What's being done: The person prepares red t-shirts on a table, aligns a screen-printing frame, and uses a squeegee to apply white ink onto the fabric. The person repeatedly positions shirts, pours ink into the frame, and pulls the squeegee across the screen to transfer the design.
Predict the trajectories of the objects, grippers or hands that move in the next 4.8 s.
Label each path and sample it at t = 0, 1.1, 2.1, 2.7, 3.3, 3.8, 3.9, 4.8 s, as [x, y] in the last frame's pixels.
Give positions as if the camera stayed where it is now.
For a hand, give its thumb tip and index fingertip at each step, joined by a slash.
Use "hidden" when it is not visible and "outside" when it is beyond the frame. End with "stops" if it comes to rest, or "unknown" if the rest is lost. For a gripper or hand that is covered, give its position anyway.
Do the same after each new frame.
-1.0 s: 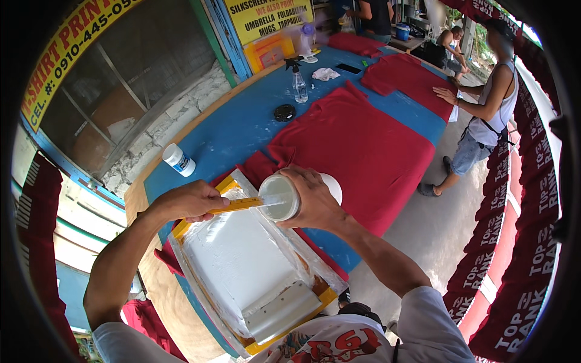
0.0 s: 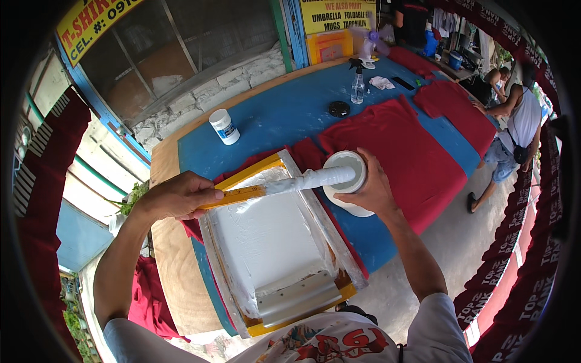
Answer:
left hand: [223, 194]/[213, 211] [198, 241]/[196, 241] [188, 242]/[185, 245] [174, 239]/[172, 254] [288, 185]/[288, 177] [312, 181]/[299, 181] [314, 183]/[296, 184] [272, 172]/[250, 182]
right hand: [337, 195]/[360, 148] [347, 189]/[365, 145] [346, 190]/[364, 146] [338, 195]/[359, 149] [323, 205]/[341, 159] [322, 210]/[339, 166] [322, 208]/[340, 165] [331, 203]/[352, 157]

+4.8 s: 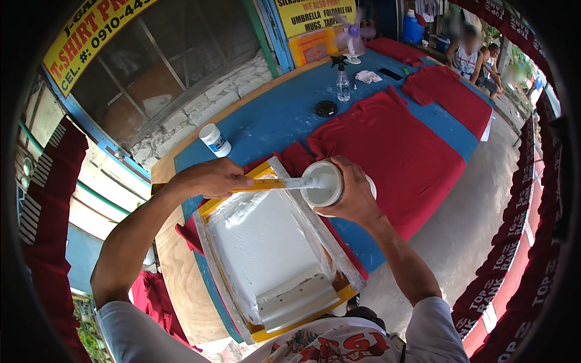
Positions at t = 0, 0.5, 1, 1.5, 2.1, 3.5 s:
left hand: [253, 183]/[236, 194] [203, 203]/[193, 221] [179, 257]/[179, 265] [196, 256]/[193, 260] [193, 256]/[189, 259] [170, 248]/[172, 260]
right hand: [318, 206]/[334, 158] [326, 196]/[347, 148] [336, 190]/[354, 143] [337, 188]/[352, 142] [338, 188]/[352, 142] [326, 194]/[343, 145]

